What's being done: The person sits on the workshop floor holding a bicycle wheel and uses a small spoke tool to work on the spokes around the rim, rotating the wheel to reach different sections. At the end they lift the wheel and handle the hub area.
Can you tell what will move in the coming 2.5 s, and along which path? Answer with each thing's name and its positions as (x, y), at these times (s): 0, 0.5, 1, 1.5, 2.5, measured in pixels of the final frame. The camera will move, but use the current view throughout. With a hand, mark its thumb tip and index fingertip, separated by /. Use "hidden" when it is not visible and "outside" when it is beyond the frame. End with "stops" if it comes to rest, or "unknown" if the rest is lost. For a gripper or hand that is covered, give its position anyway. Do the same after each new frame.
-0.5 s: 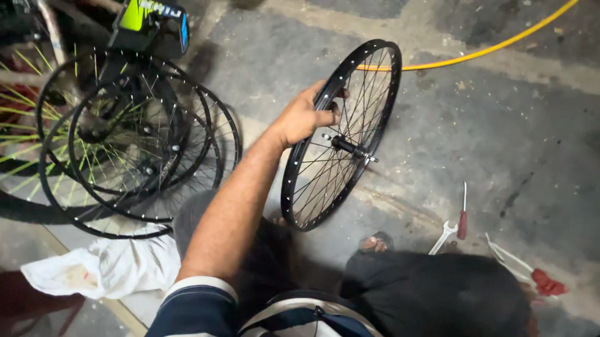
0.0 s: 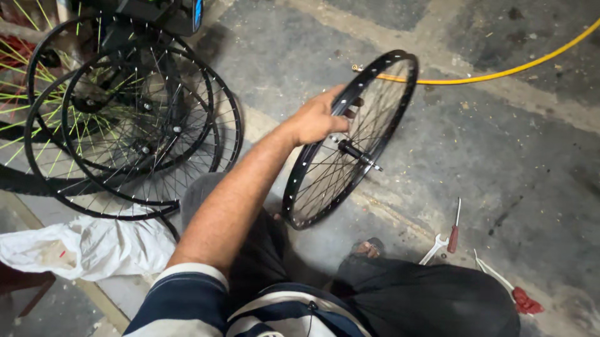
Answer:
black spoked bicycle wheel: (352, 143) (374, 159) (324, 170) (308, 162) (322, 161)
metal freewheel sprocket: hidden hidden (530, 289) (378, 185) (356, 185)
left hand: (346, 126)/(358, 92) (373, 97)/(360, 95) (321, 127)/(314, 92) (308, 129)/(312, 92) (328, 136)/(328, 91)
right hand: (478, 306)/(480, 307) outside outside/(549, 265) (363, 182)/(386, 167) (339, 196)/(361, 166)

